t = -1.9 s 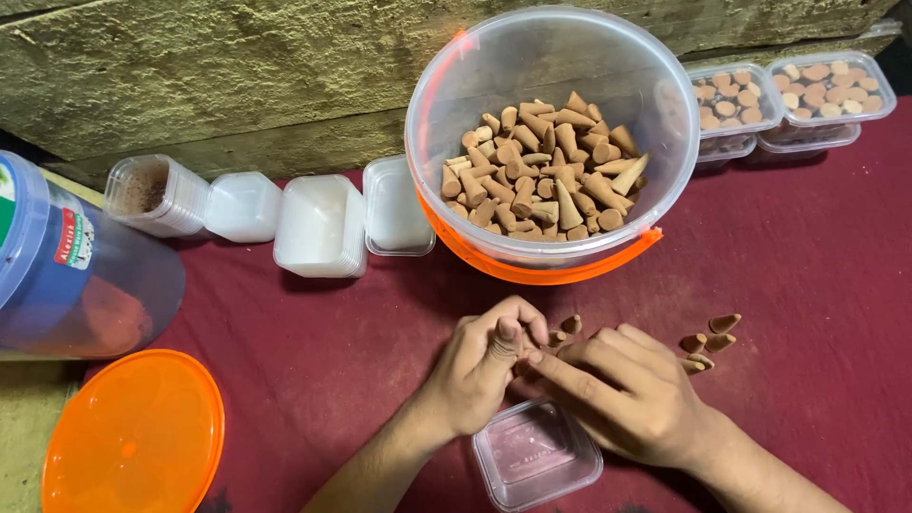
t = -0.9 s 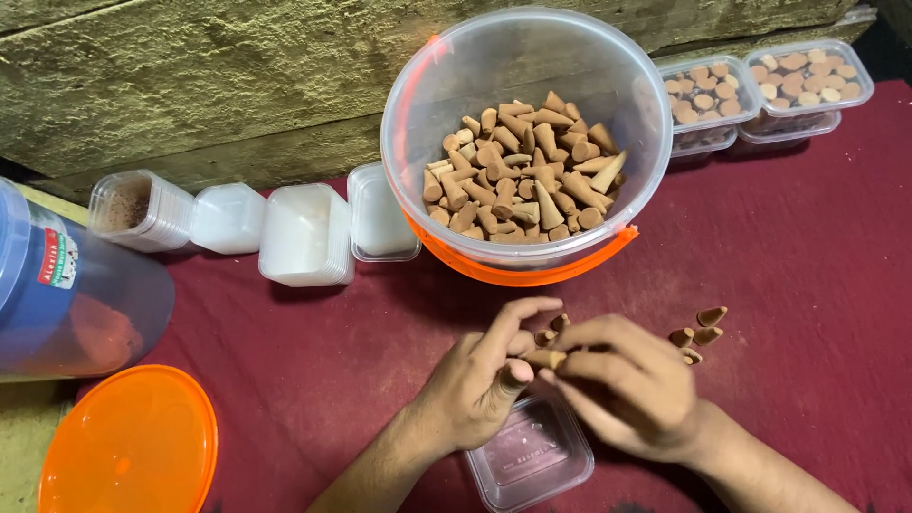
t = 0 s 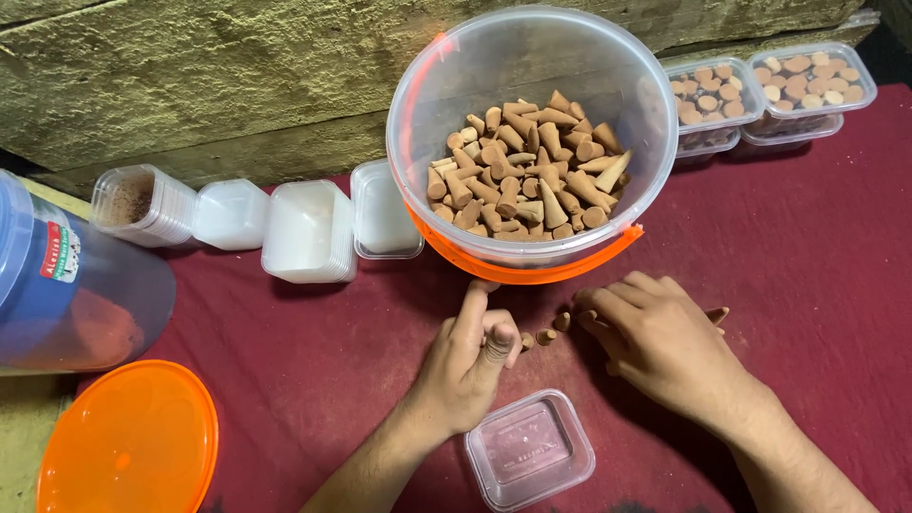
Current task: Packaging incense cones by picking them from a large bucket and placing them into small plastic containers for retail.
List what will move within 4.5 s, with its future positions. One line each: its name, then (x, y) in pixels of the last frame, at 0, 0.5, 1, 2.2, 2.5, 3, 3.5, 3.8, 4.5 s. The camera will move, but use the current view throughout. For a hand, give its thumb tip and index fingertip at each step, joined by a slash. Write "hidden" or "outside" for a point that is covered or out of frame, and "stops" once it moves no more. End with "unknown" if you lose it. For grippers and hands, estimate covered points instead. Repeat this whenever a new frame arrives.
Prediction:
brown incense cone: hidden (498, 362) (519, 365) (631, 317) (641, 314) (641, 296) (627, 274) hidden hidden
left hand: (510, 331)/(519, 303) (474, 320)/(511, 378) (493, 373)/(557, 306) (497, 338)/(531, 320) (485, 341)/(518, 313) (496, 332)/(502, 307) (491, 321)/(503, 302) (503, 324)/(507, 305) (503, 330)/(515, 302)
right hand: (602, 337)/(579, 305) (541, 400)/(526, 372) (519, 400)/(508, 385) (636, 330)/(656, 306) (639, 323)/(657, 297) (632, 307)/(670, 293) (636, 281)/(640, 264) (637, 276)/(632, 256) (624, 298)/(642, 287)

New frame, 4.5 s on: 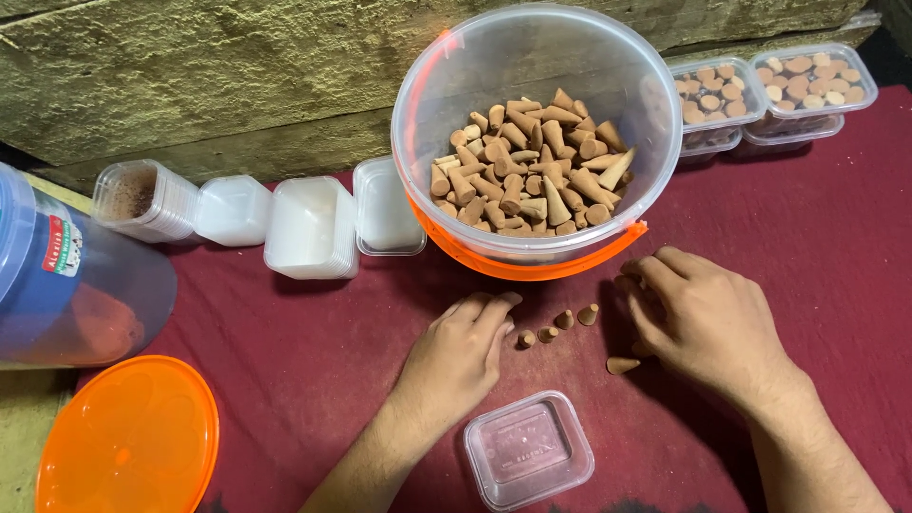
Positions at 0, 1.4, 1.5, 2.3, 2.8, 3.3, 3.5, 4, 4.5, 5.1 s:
tan incense cone: hidden hidden hidden (527, 370) (548, 369) (539, 367) (549, 373) (553, 350) (478, 307) (472, 314)
left hand: (504, 328)/(516, 300) (516, 332)/(506, 305) (518, 329)/(504, 304) (523, 381)/(504, 357) (546, 381)/(536, 367) (557, 385)/(540, 349) (568, 393)/(546, 342) (561, 383)/(560, 326) (493, 323)/(471, 311) (468, 320)/(468, 312)
right hand: (626, 297)/(643, 286) (618, 302)/(643, 297) (618, 303)/(644, 294) (564, 392)/(542, 379) (585, 395)/(562, 367) (567, 374)/(555, 345) (558, 385)/(551, 351) (569, 372)/(554, 349) (564, 364)/(562, 348) (561, 355)/(564, 336)

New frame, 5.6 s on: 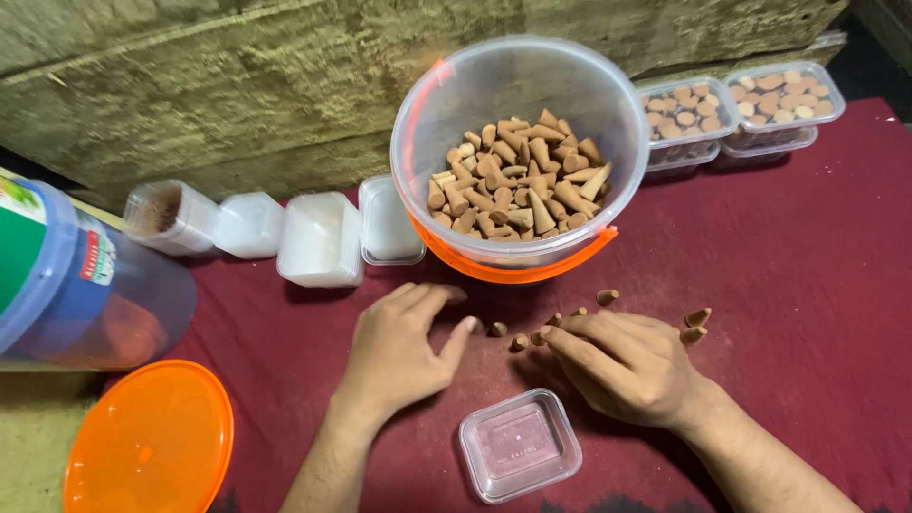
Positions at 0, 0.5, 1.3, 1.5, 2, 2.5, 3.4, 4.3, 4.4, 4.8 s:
handful of incense cones: hidden hidden hidden hidden hidden (557, 184) (558, 159) (444, 367) (440, 362) (463, 370)
left hand: (471, 322)/(462, 301) (569, 229)/(556, 208) (583, 241)/(582, 150) (570, 245)/(590, 154) (548, 226)/(565, 183) (555, 208)/(583, 198) (563, 199)/(579, 166) (477, 371)/(466, 343) (468, 368)/(460, 346) (487, 378)/(480, 348)
right hand: (551, 351)/(551, 334) (567, 366)/(572, 342) (570, 362)/(573, 342) (569, 362)/(569, 343) (557, 368)/(562, 345) (558, 368)/(564, 345) (564, 359)/(562, 347) (574, 376)/(567, 358) stops

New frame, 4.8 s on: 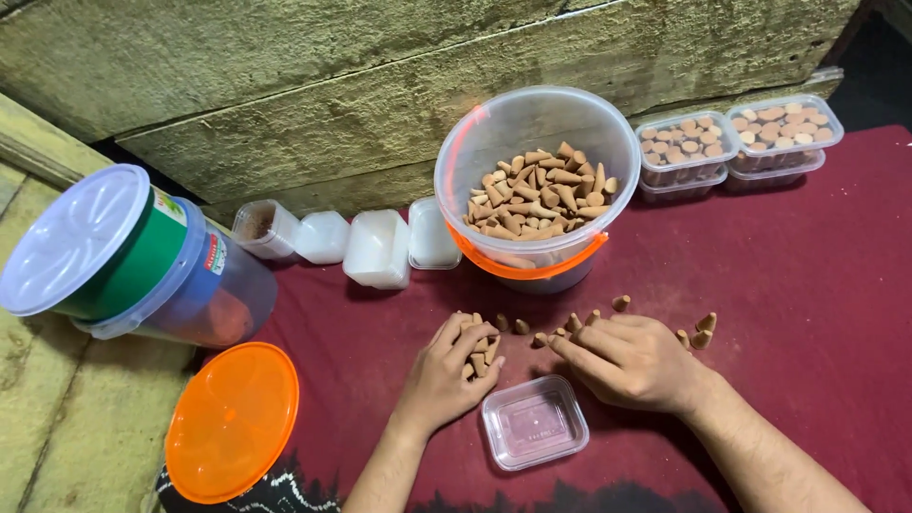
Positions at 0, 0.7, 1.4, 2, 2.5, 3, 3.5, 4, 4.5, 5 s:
handful of incense cones: (479, 353) (476, 337) (461, 321) stops
long tan incense cone: hidden hidden (560, 312) (542, 336) (551, 340) stops
left hand: (499, 361)/(494, 335) (495, 349)/(499, 330) (552, 316)/(559, 303) (538, 336)/(531, 323) (539, 337)/(537, 328) (536, 340)/(538, 331) (528, 336)/(539, 334) (539, 339)/(539, 332) stops
right hand: (567, 350)/(554, 339) (564, 352)/(557, 341) (568, 331)/(564, 303) (551, 354)/(557, 329) (555, 357)/(565, 331) stops

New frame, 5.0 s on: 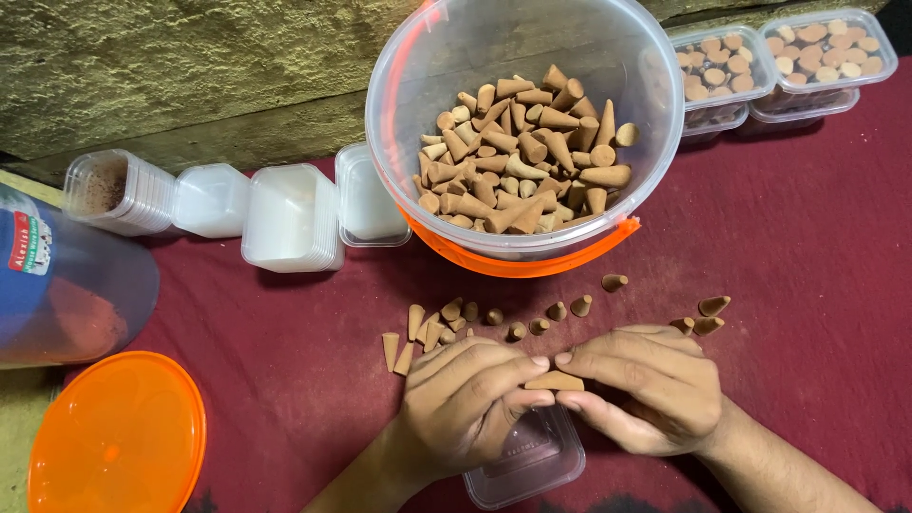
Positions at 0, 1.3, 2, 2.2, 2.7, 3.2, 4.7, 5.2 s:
left hand: (545, 390)/(540, 363) (543, 407)/(533, 373) (539, 389)/(536, 380) (536, 394)/(529, 387) (541, 408)/(532, 378) (534, 392)/(526, 385) (532, 391)/(535, 382) (526, 394)/(523, 386)

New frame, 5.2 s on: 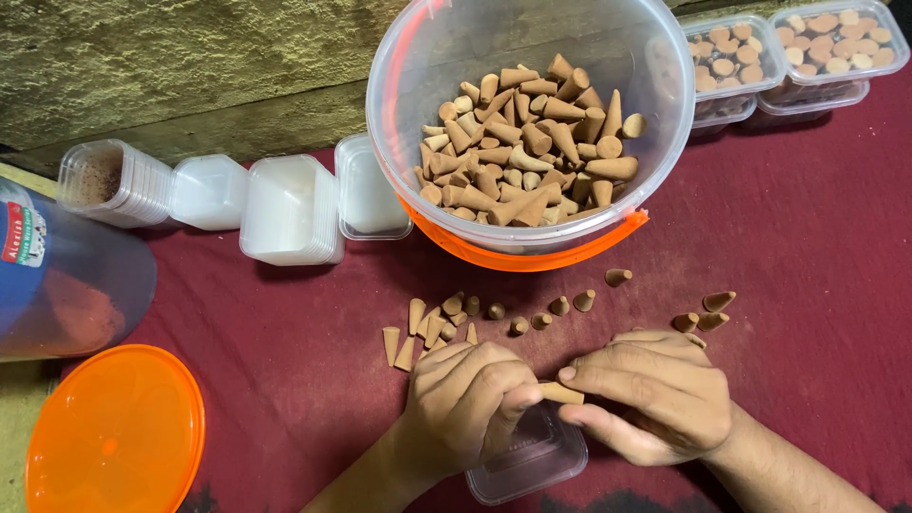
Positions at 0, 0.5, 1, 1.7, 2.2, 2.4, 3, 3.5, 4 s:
long tan incense cone: (560, 393) (556, 403) (546, 407) (591, 346) (620, 260) (612, 261) hidden hidden (596, 268)
tan incense cone: hidden hidden hidden hidden hidden hidden (452, 303) (457, 292) (537, 350)
left hand: (528, 391)/(524, 383) (529, 389)/(518, 388) (529, 388)/(512, 398) (491, 316)/(464, 353) (464, 301)/(455, 303) (452, 301)/(451, 291) (457, 313)/(454, 303) (455, 299)/(460, 285) (525, 355)/(526, 350)
right hand: (557, 409)/(571, 375) (550, 421)/(562, 393) (537, 425)/(553, 406) (609, 371)/(605, 355) (616, 269)/(636, 260) (614, 268)/(621, 259) (603, 289)/(603, 267) (592, 289)/(600, 265) (554, 360)/(549, 333)

